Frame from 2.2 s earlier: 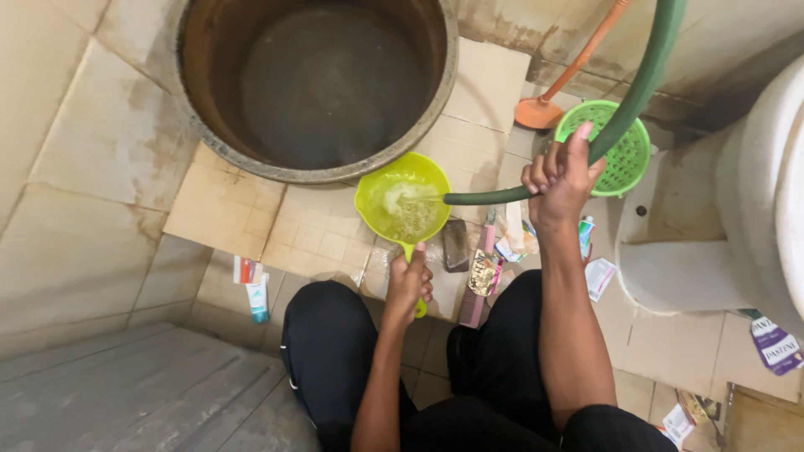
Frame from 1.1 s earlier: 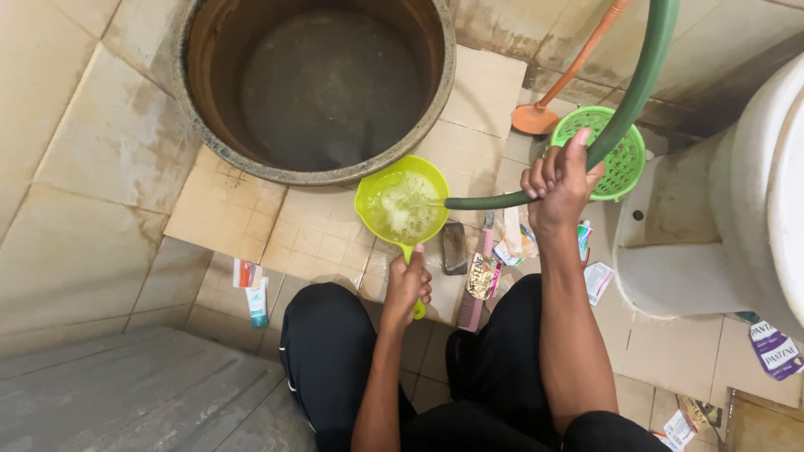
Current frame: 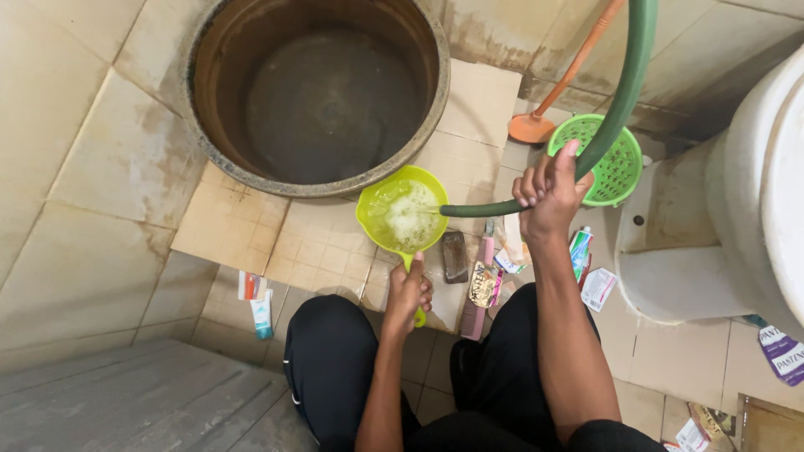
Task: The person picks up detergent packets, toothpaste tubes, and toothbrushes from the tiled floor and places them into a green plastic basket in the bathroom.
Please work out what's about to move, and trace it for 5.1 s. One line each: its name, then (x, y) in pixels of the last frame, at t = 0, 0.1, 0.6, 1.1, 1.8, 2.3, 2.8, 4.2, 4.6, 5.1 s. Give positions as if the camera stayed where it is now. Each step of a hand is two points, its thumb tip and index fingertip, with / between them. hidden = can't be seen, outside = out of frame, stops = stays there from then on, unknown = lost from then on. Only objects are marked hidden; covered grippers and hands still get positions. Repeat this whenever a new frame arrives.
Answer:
yellow-green water dipper: (404, 213) (404, 213) (402, 210) (374, 223) (368, 227) (365, 228) (366, 230) (371, 225) stops
green water hose: (613, 123) (614, 124) (615, 124) (636, 126) (611, 112) (600, 116) (623, 115) (617, 129) stops
right hand: (577, 143)/(558, 176) (575, 144)/(556, 179) (574, 147)/(555, 175) (591, 148)/(568, 181) (575, 141)/(545, 183) (571, 133)/(547, 179) (590, 130)/(562, 169) (596, 131)/(572, 168) stops

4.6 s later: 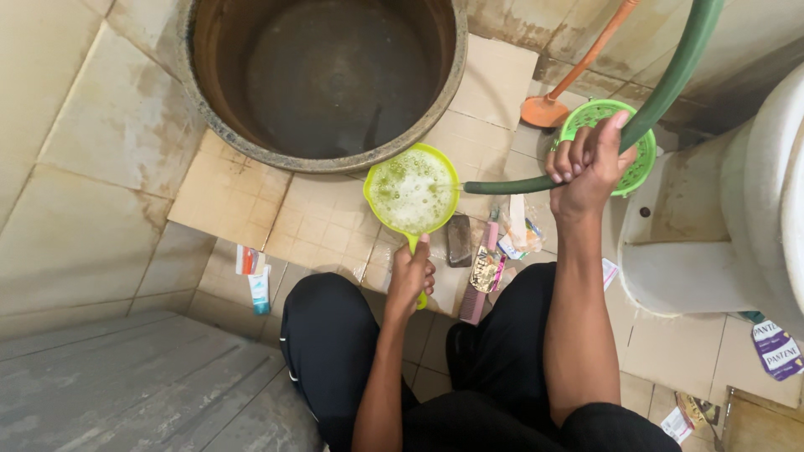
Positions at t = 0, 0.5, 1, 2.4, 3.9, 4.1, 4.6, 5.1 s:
yellow-green water dipper: (412, 193) (415, 196) (410, 194) (277, 97) (277, 97) (277, 97) (277, 97) (330, 150)
green water hose: (648, 116) (650, 115) (636, 64) outside stops
left hand: (425, 235)/(428, 256) (426, 237)/(427, 258) (422, 237)/(422, 259) (344, 92)/(357, 113) unknown
right hand: (628, 114)/(598, 154) (626, 117)/(595, 155) (629, 52)/(605, 77) unknown

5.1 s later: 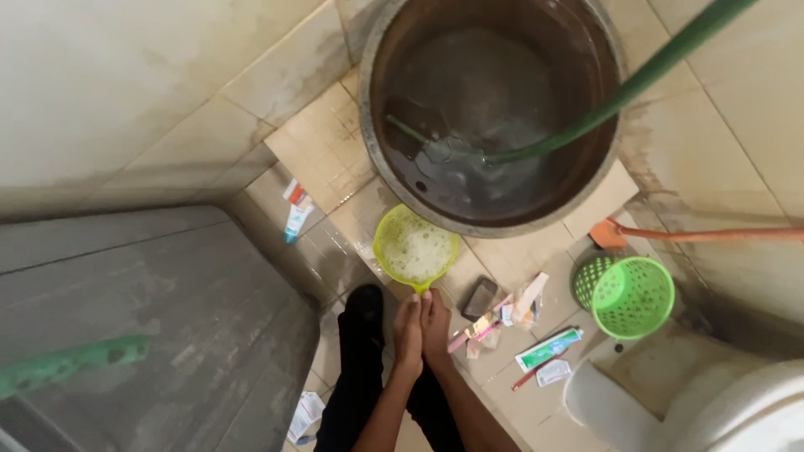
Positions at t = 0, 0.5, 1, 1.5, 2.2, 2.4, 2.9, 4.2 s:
yellow-green water dipper: (416, 249) (341, 183) (326, 134) (304, 142) stops
left hand: (413, 298)/(409, 291) (404, 246)/(363, 226) (367, 196)/(338, 178) (341, 241)/(328, 223) outside outside unknown
right hand: (425, 291)/(421, 293) (372, 228)/(372, 231) (339, 172)/(337, 177) (390, 226)/(394, 214) outside outside unknown

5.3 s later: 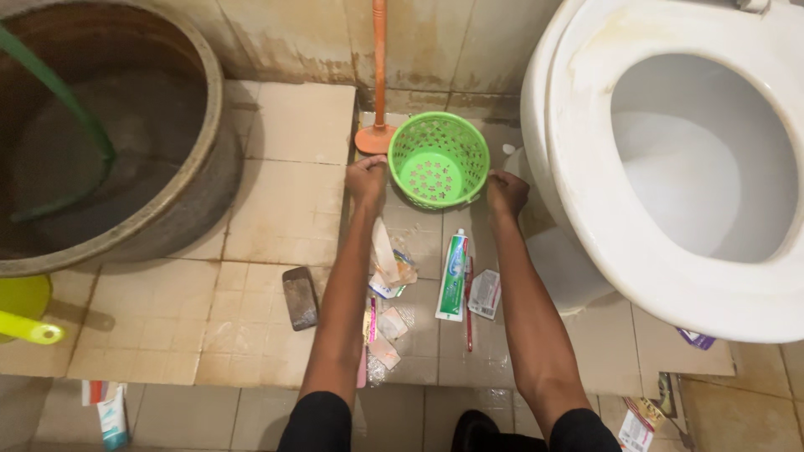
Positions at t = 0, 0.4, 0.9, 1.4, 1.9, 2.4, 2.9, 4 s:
green plastic basket: (437, 159) (436, 160) (307, 240) (190, 354) (203, 339) stops
gold Pantene sachet: (369, 323) (369, 323) (369, 323) (369, 323) (369, 323) (371, 335) (210, 320) (220, 340)
small beige wrapper: (387, 336) (387, 336) (387, 336) (387, 336) (387, 336) (387, 336) (387, 336) (365, 349)
left hand: (383, 160)/(384, 159) (382, 169)/(385, 165) (234, 277)/(236, 267) (117, 417)/(113, 405) (362, 435)/(356, 416) (350, 389)/(347, 372) (165, 389)/(151, 380) (368, 390)/(368, 383)
right hand: (492, 175)/(494, 173) (489, 175)/(489, 174) (391, 238)/(388, 226) (277, 316)/(274, 311) (390, 345)/(391, 342) (388, 340)/(386, 336) (225, 315)/(234, 308) (379, 352)/(384, 348)

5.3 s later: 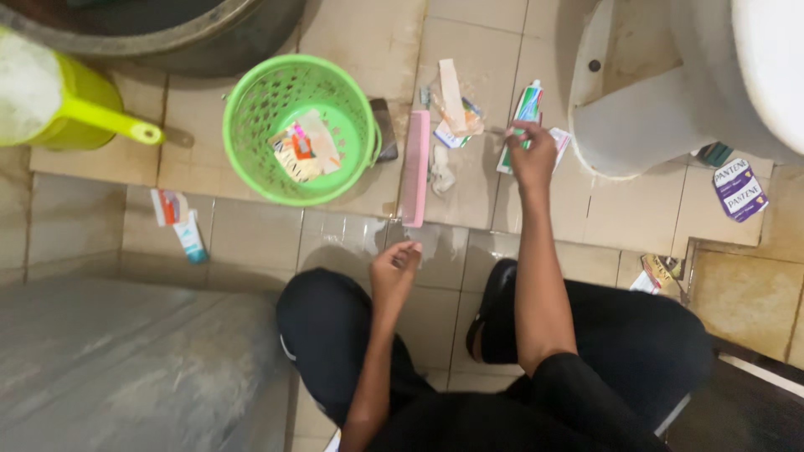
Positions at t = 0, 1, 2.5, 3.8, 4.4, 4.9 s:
crumpled clear plastic wrapper: (455, 104) (448, 140) (452, 157) (393, 86) (312, 128) (312, 128)
left hand: (416, 245)/(416, 241) (446, 242)/(442, 234) (438, 249)/(433, 242) (433, 243)/(423, 234) (431, 248)/(423, 241) (463, 235)/(456, 227)
right hand: (509, 133)/(512, 124) (457, 176)/(453, 171) (455, 189)/(466, 184) (421, 124)/(424, 109) (412, 121)/(398, 90) (488, 119)/(490, 104)

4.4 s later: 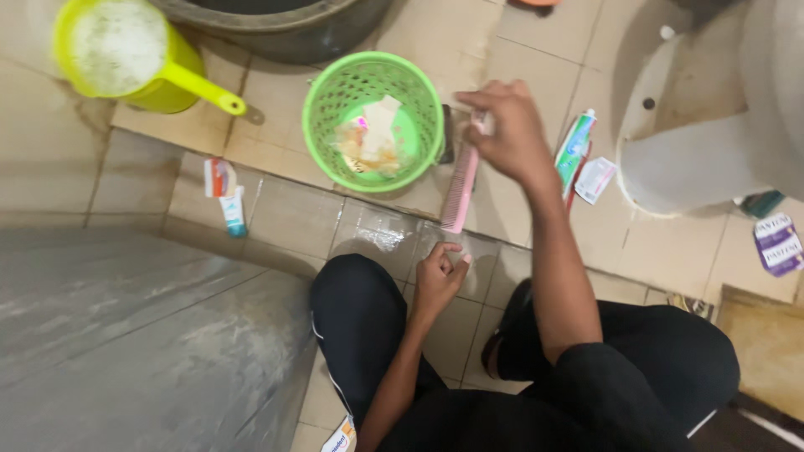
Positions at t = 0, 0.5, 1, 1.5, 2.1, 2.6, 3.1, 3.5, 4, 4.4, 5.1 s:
blue and white detergent packet: (506, 139) (506, 139) (498, 136) (502, 135) (506, 141) (434, 115) (384, 107) (384, 107) (384, 107) (384, 107) hidden
green and white toothpaste tube: (574, 148) (574, 148) (574, 148) (574, 148) (574, 148) (574, 148) (574, 148) (609, 107) (606, 111) (608, 114) (370, 83)
red toothbrush: (577, 180) (577, 180) (577, 180) (577, 180) (577, 180) (577, 180) (577, 180) (583, 143) (581, 147) (586, 154) (399, 94)
white and pink sachet: (595, 180) (595, 180) (595, 180) (595, 180) (595, 180) (595, 180) (595, 180) (592, 154) (591, 156) (592, 163) (376, 91)
left hand: (467, 260)/(459, 252) (500, 251)/(493, 243) (502, 252)/(495, 247) (501, 251)/(492, 246) (500, 259)/(492, 252) (468, 257)/(464, 247) (496, 235)/(490, 233) (577, 140)/(562, 129) (578, 135)/(561, 127) (569, 143)/(556, 138) (367, 106)/(342, 109)
right hand: (471, 132)/(462, 102) (533, 142)/(536, 128) (509, 131)/(522, 115) (512, 128)/(521, 116) (527, 123)/(529, 115) (478, 100)/(482, 92) (573, 166)/(574, 162) (576, 165)/(588, 165) (571, 173)/(582, 177) (583, 174)/(589, 179) (396, 112)/(397, 109)

